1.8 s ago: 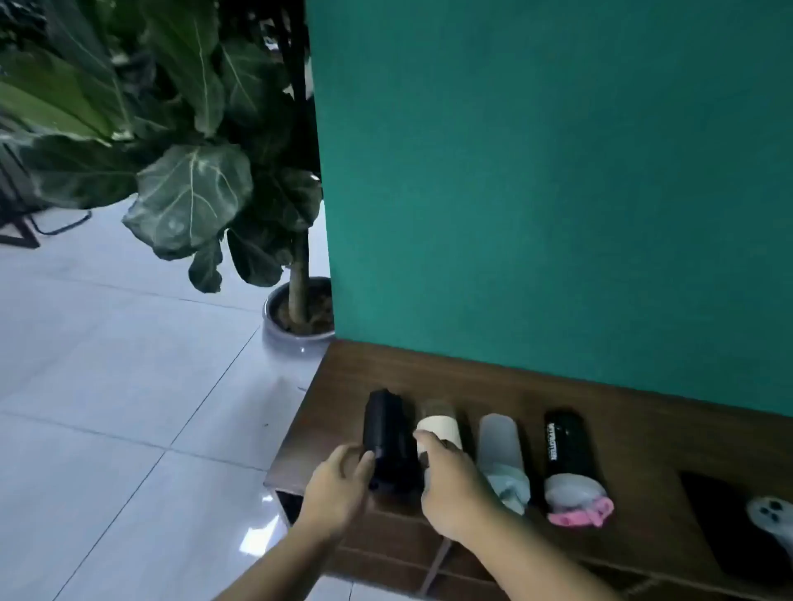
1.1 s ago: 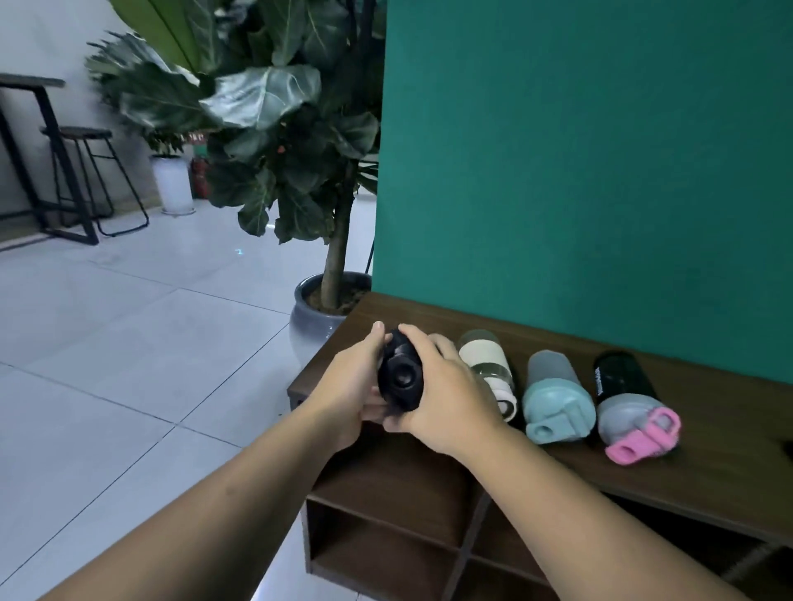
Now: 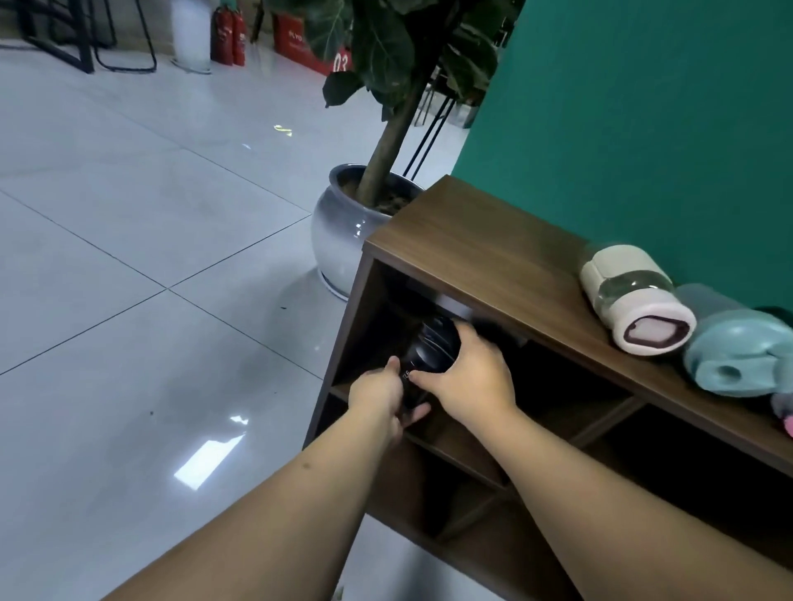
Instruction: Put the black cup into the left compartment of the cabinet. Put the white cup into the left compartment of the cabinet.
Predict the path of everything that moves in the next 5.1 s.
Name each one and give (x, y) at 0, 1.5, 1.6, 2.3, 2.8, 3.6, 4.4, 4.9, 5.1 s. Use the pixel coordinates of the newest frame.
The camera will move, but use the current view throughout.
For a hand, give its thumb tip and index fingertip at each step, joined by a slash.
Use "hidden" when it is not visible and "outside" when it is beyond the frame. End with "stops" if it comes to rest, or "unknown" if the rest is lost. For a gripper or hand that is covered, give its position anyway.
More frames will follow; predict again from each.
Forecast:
glass cup with white sleeve and lid: (633, 295) (615, 286) (611, 285) (574, 323) (475, 423) (477, 385) (495, 382) (486, 386) (486, 386)
shaker cup with light blue lid: (729, 341) (729, 341) (729, 341) (729, 341) (729, 341) (729, 341) (729, 341) (729, 341) (711, 334)
left hand: (394, 354)/(397, 365) (569, 321)/(613, 357) (578, 310)/(624, 346) (567, 300)/(572, 334) (433, 406)/(452, 420) (441, 388)/(466, 399) (470, 384)/(498, 409) (653, 361)/(671, 371) (672, 318)/(680, 321)
right hand: (406, 373)/(449, 323) (607, 324)/(648, 278) (593, 325)/(643, 278) (679, 409)/(701, 307) (478, 437)/(490, 396) (475, 390)/(492, 354) (487, 435)/(497, 376) (733, 401)/outside (716, 398)/(722, 305)

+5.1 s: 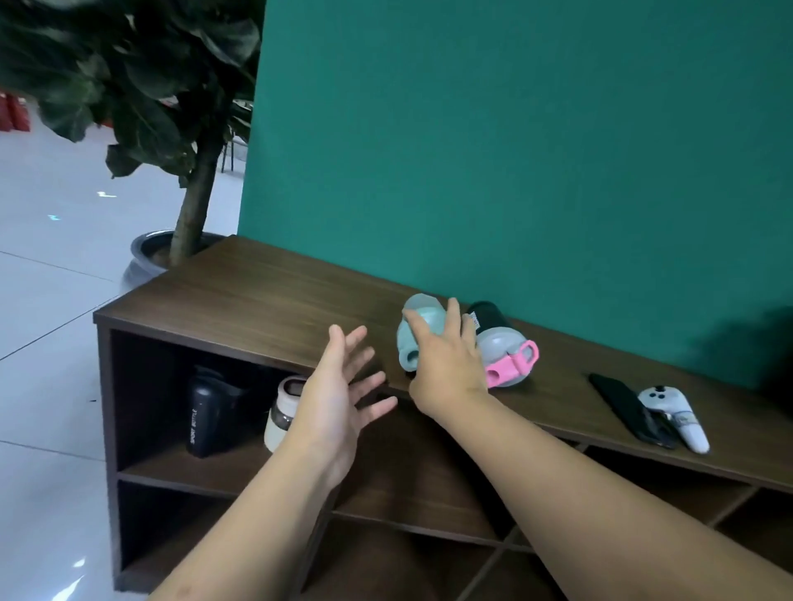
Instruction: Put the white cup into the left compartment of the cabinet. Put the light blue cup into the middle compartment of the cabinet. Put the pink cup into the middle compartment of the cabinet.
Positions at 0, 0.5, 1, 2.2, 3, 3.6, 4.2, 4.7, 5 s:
shaker cup with light blue lid: (420, 331) (431, 339) (422, 513) (403, 445) stops
dark shaker cup with pink cap: (499, 346) (499, 346) (499, 346) (499, 346) (499, 346) (491, 338) (533, 511) (465, 506) (459, 470)
left hand: (339, 328)/(369, 328) (386, 330)/(414, 339) (409, 478)/(437, 498) (378, 453)/(403, 452) (430, 454)/(459, 461) (445, 371)/(462, 372) (511, 478)/(516, 479) (455, 492)/(468, 505) (438, 476)/(458, 480)
right hand: (420, 377)/(409, 309) (420, 379)/(428, 305) (398, 550)/(432, 462) (392, 451)/(406, 410) (461, 448)/(464, 416) (461, 366)/(494, 326) (527, 575)/(572, 462) (457, 533)/(474, 466) (452, 477)/(474, 425)

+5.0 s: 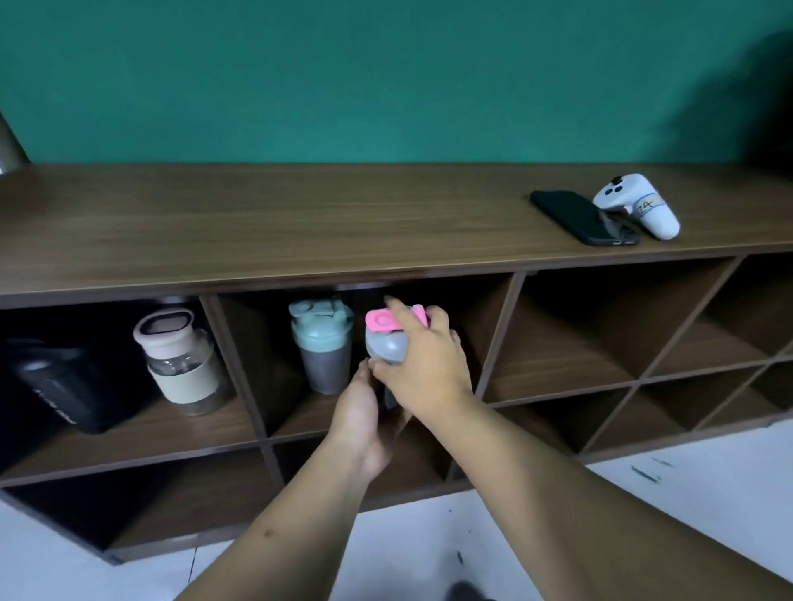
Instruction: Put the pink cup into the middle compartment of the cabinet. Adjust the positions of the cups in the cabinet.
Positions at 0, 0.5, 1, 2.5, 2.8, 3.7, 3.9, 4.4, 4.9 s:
dark shaker cup with pink cap: (393, 349) (399, 341) (392, 326) (404, 336) stops
left hand: (369, 364)/(397, 360) (372, 354)/(399, 352) (367, 339)/(386, 335) (304, 361)/(320, 363) (180, 436)/(215, 441) (118, 414)/(151, 405) (36, 434)/(59, 432) (34, 408)/(69, 392) (36, 399)/(88, 386)
right hand: (374, 360)/(390, 295) (410, 382)/(451, 333) (399, 377)/(422, 345) (349, 384)/(352, 363) (246, 488)/(227, 496) (146, 438)/(170, 400) (39, 436)/(96, 385) (59, 429)/(104, 372) (60, 434)/(109, 375)

